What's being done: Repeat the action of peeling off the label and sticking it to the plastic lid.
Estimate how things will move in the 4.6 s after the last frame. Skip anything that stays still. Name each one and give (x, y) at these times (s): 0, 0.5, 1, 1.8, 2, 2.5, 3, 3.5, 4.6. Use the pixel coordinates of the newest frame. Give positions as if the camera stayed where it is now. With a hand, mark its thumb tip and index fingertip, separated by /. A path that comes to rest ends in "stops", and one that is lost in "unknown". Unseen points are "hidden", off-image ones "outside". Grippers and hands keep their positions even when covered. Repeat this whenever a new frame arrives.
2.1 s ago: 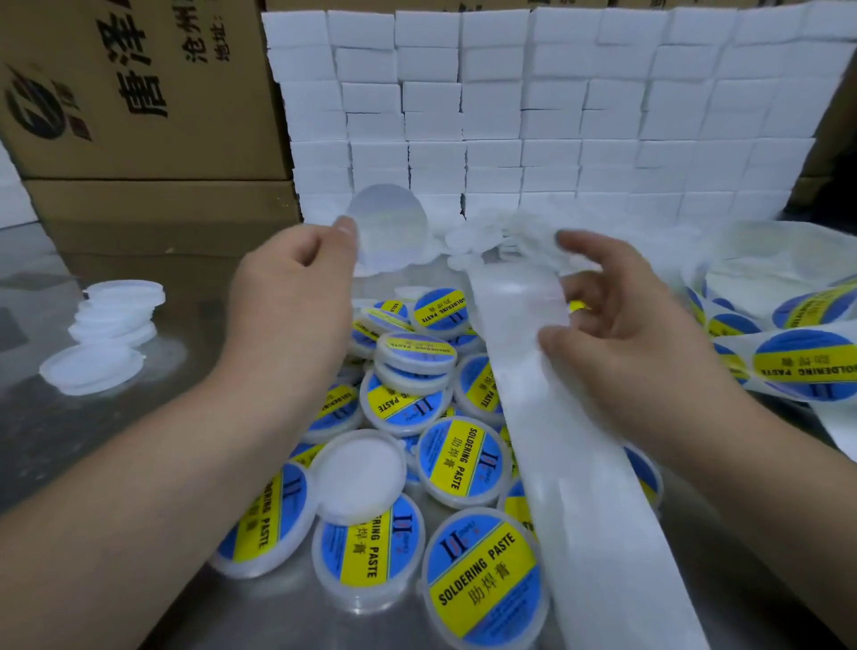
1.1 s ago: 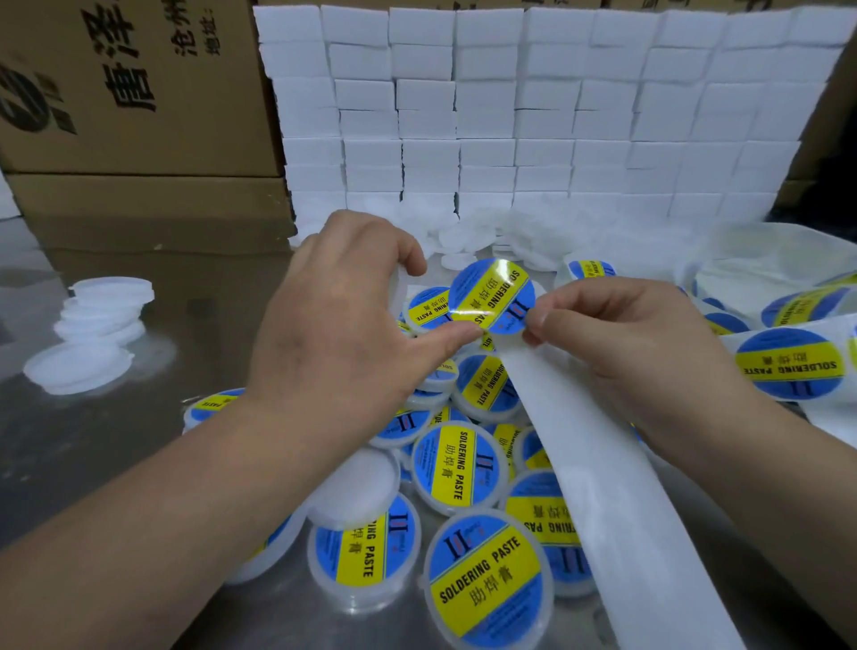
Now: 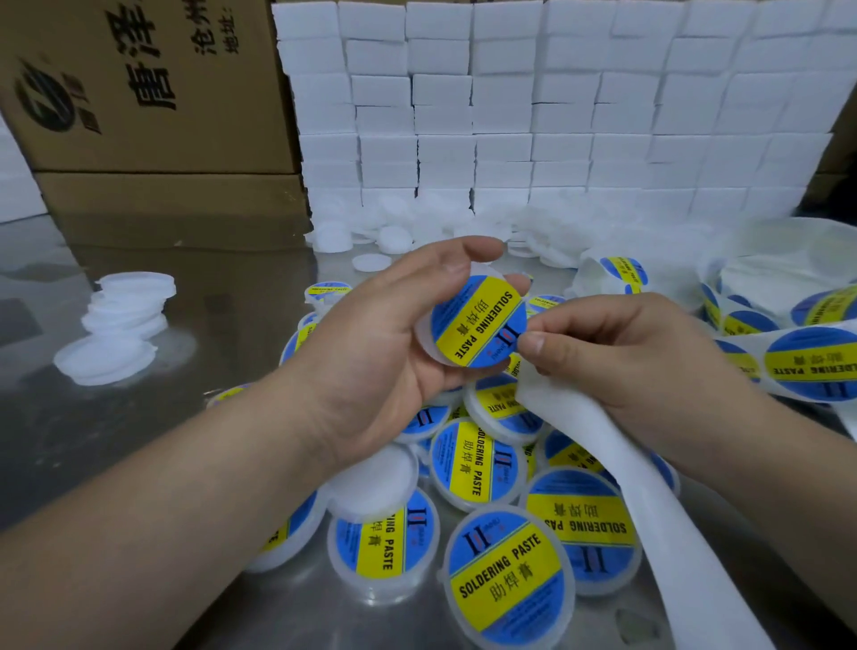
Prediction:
long white backing strip of round labels: (609, 449) (610, 452) (610, 455) (611, 457) (608, 459) (612, 461) (608, 458) (574, 451) (570, 402)
round blue and yellow label: (479, 320) (479, 321) (479, 325) (481, 327) (459, 292) (438, 317) (435, 306) (477, 339) (477, 339)
round translucent plastic lid: (462, 315) (471, 318) (474, 321) (477, 324) (458, 292) (438, 318) (435, 306) (477, 339) (477, 339)
left hand: (493, 274)/(517, 257) (502, 317)/(526, 260) (504, 321)/(536, 268) (505, 327)/(546, 271) (483, 285)/(502, 216) (500, 284)/(478, 267) (415, 222)/(462, 259) (431, 264)/(433, 213) (530, 333)/(558, 270)
right hand: (502, 339)/(500, 337) (500, 332)/(496, 332) (502, 333)/(497, 339) (502, 329)/(496, 334) (502, 312)/(506, 339) (522, 319)/(515, 336) (525, 301)/(520, 332) (539, 335)/(505, 325) (589, 267)/(515, 258)

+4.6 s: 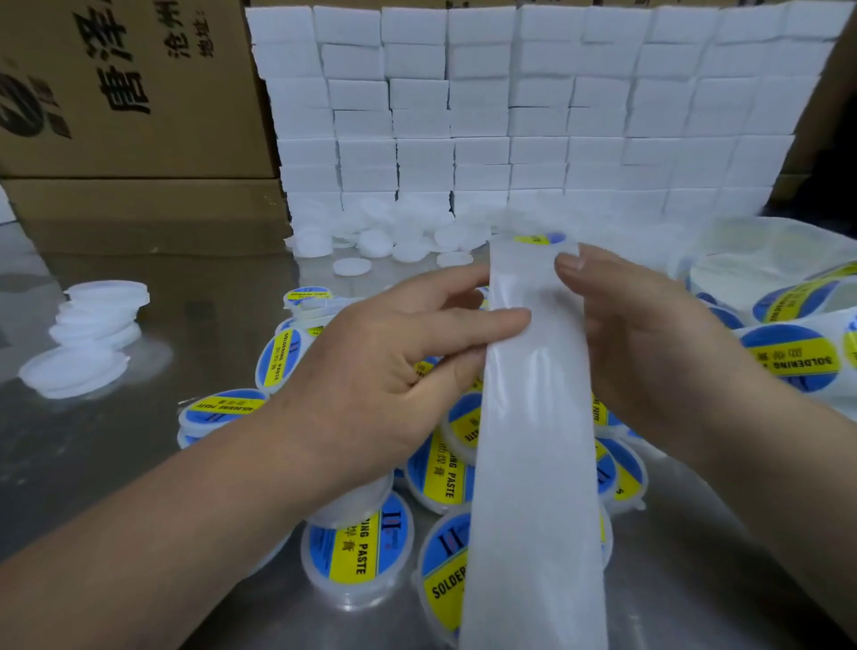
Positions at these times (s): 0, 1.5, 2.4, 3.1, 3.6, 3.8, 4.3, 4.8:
long white backing strip of round labels: (538, 402) (554, 355) (548, 434) (538, 429) (543, 429) (542, 427) (558, 436) (584, 437)
round blue and yellow label: (538, 240) (547, 254) (492, 286) (449, 264) (468, 296) (463, 301) (482, 318) (502, 278)
round translucent plastic lid: hidden hidden hidden (381, 289) (361, 278) (368, 280) (412, 309) (367, 266)
left hand: (497, 335)/(523, 273) (373, 237)/(362, 241) (448, 288)/(469, 272) (452, 254)/(444, 284) (465, 283)/(417, 269) (489, 306)/(425, 269) (492, 336)/(439, 287) (395, 256)/(426, 214)
right hand: (552, 270)/(485, 261) (535, 318)/(516, 244) (527, 334)/(477, 293) (503, 326)/(478, 320) (542, 316)/(490, 324) (541, 316)/(494, 324) (493, 325)/(493, 320) (509, 291)/(521, 301)

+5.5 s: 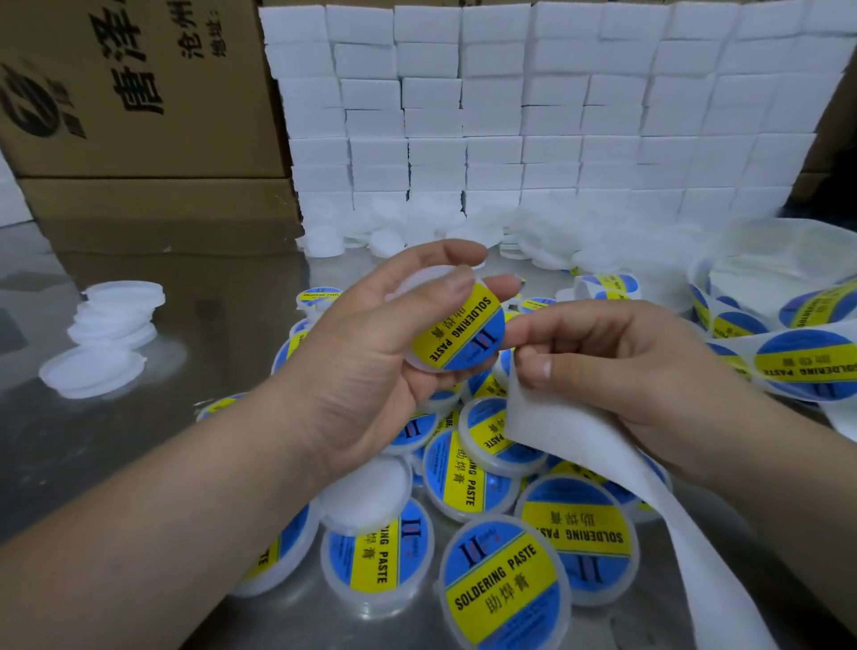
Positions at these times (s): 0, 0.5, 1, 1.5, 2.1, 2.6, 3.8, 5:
long white backing strip of round labels: (609, 456) (609, 458) (575, 463) (567, 479) (567, 442) (561, 424) (594, 412) (557, 340)
round blue and yellow label: (455, 324) (454, 326) (432, 315) (486, 369) (479, 310) (434, 349) stops
round translucent plastic lid: (442, 316) (446, 321) (427, 313) (485, 368) (476, 308) (433, 352) stops
round blue and yellow label: hidden hidden hidden hidden hidden hidden (579, 251) (557, 257)
left hand: (481, 285)/(499, 260) (491, 313)/(505, 262) (452, 277)/(450, 241) (517, 316)/(528, 305) (455, 292)/(479, 263) (448, 269)/(427, 211) (473, 252)/(514, 248) (425, 259)/(424, 239)
right hand: (514, 371)/(481, 343) (516, 372)/(476, 332) (507, 360)/(469, 348) (515, 337)/(530, 386) (561, 290)/(514, 334) (538, 328)/(517, 234) (568, 289)/(562, 288) (558, 328)/(533, 248)

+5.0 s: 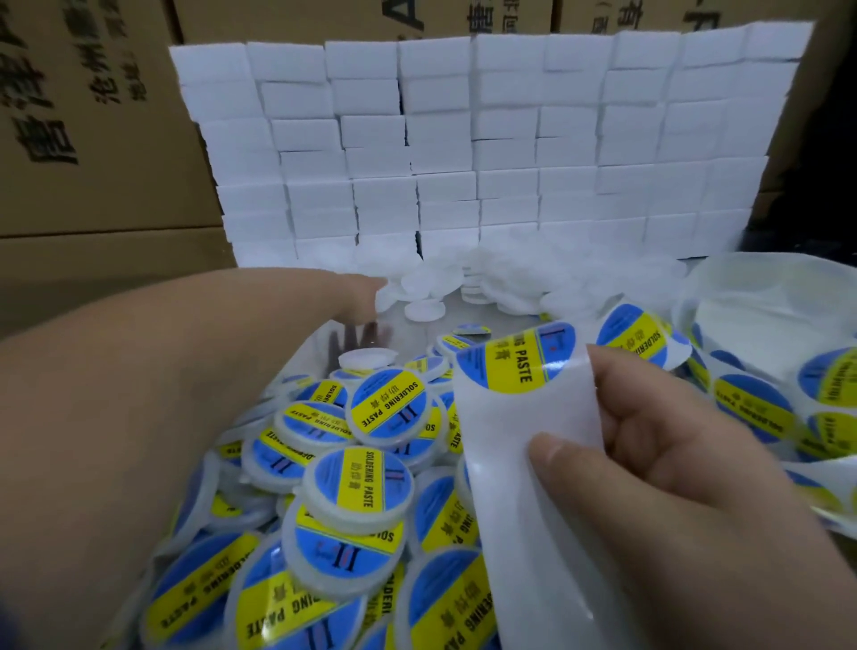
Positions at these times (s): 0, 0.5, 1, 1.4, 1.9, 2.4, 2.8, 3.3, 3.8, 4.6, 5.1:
long white backing strip of round labels: (529, 496) (523, 493) (522, 497) (525, 501) (552, 557) (581, 634) outside outside outside outside outside
round blue and yellow label: (517, 358) (512, 362) (512, 362) (513, 363) (505, 369) (511, 383) (466, 432) (319, 326) (450, 427) (464, 461) (491, 374)
round translucent plastic lid: hidden (382, 319) (399, 327) (393, 330) (387, 225) (424, 422) (322, 392) (212, 359) (271, 411) (340, 424) (292, 383)
left hand: (377, 311)/(377, 287) (394, 304)/(366, 317) (409, 321)/(384, 310) (429, 332)/(391, 311) (395, 221)/(402, 218) (516, 426)/(502, 427) (489, 468)/(457, 396) (263, 300)/(296, 340) (412, 402)/(354, 362) (454, 462)/(385, 365) (302, 343)/(354, 327)
right hand: (530, 462)/(480, 351) (502, 446)/(465, 384) (527, 461)/(485, 359) (524, 455)/(481, 361) (525, 448)/(481, 378) (511, 427)/(560, 468) (497, 477)/(477, 570) (500, 459)/(549, 291) (537, 467)/(491, 538) (489, 430)/(480, 467) (513, 381)/(519, 427)

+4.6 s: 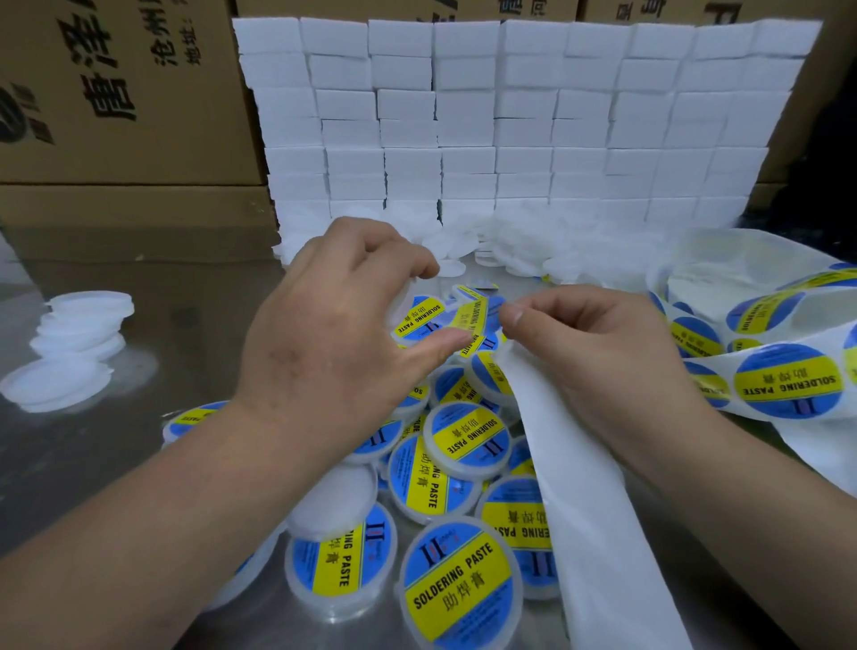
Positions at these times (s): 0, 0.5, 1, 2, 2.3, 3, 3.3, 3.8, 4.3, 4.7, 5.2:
long white backing strip of round labels: (569, 449) (585, 450) (571, 455) (576, 462) (577, 465) (543, 479) (543, 478) (519, 450) (477, 417) (463, 412) (440, 393)
round blue and yellow label: (475, 326) (496, 275) (436, 320) (429, 320) (428, 320) (465, 348) (467, 348) (384, 327) hidden hidden hidden
round translucent plastic lid: (399, 302) (368, 276) (410, 305) (422, 318) (422, 319) (463, 348) (465, 348) (383, 327) hidden hidden hidden
left hand: (469, 326)/(428, 270) (375, 253)/(411, 242) (394, 248)/(437, 244) (454, 308)/(460, 259) (450, 300)/(462, 267) (483, 312)/(494, 302) (470, 307)/(481, 313) (385, 283)/(362, 279) (430, 262)/(471, 262) (435, 278)/(450, 248) (432, 285)/(442, 233)
right hand: (492, 304)/(485, 325) (510, 285)/(510, 301) (463, 338)/(462, 345) (457, 345)/(447, 328) (462, 341)/(444, 332) (477, 327)/(475, 362) (483, 319)/(461, 353) (483, 343)/(447, 297) (485, 383)/(431, 304) (476, 403)/(417, 370) (546, 279)/(525, 291)

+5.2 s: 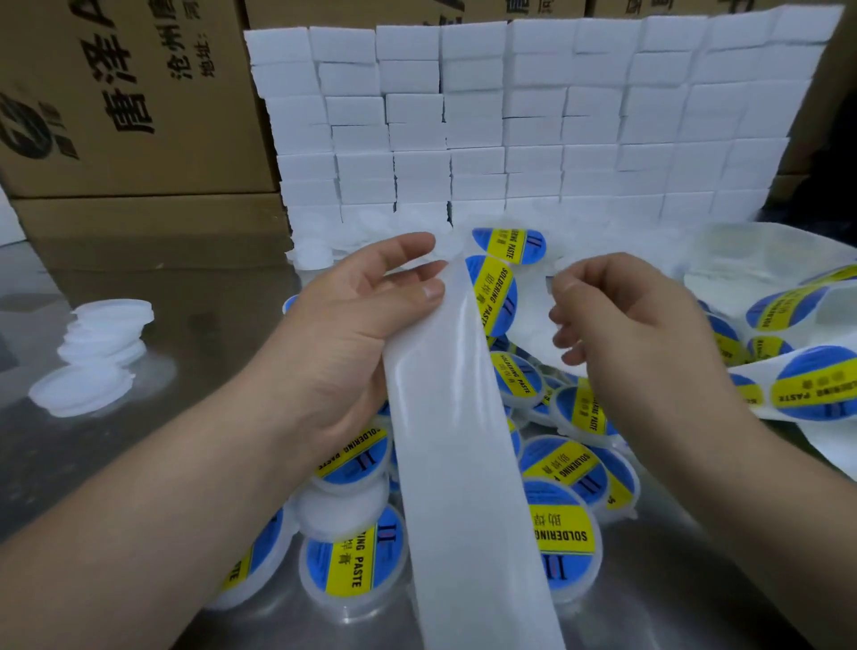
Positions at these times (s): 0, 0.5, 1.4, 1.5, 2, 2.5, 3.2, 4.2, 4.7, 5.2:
long white backing strip of round labels: (449, 395) (495, 420) (523, 428) (527, 429) (522, 405) (510, 452) (458, 453) (563, 376) (560, 352) (554, 343)
left hand: (438, 288)/(449, 236) (511, 373)/(548, 302) (539, 366)/(532, 367) (545, 367)/(542, 335) (569, 399)/(591, 346) (555, 383)/(525, 389) (526, 348)/(487, 371) (428, 244)/(444, 245) (437, 252)/(459, 240) (462, 254)/(446, 261)
right hand: (554, 279)/(533, 292) (560, 247)/(586, 336) (524, 276)/(535, 316) (522, 279)/(534, 317) (511, 288)/(530, 337) (514, 282)/(524, 351) (559, 234)/(500, 287) (572, 293)/(553, 293) (567, 300)/(547, 255) (552, 308)/(535, 245)

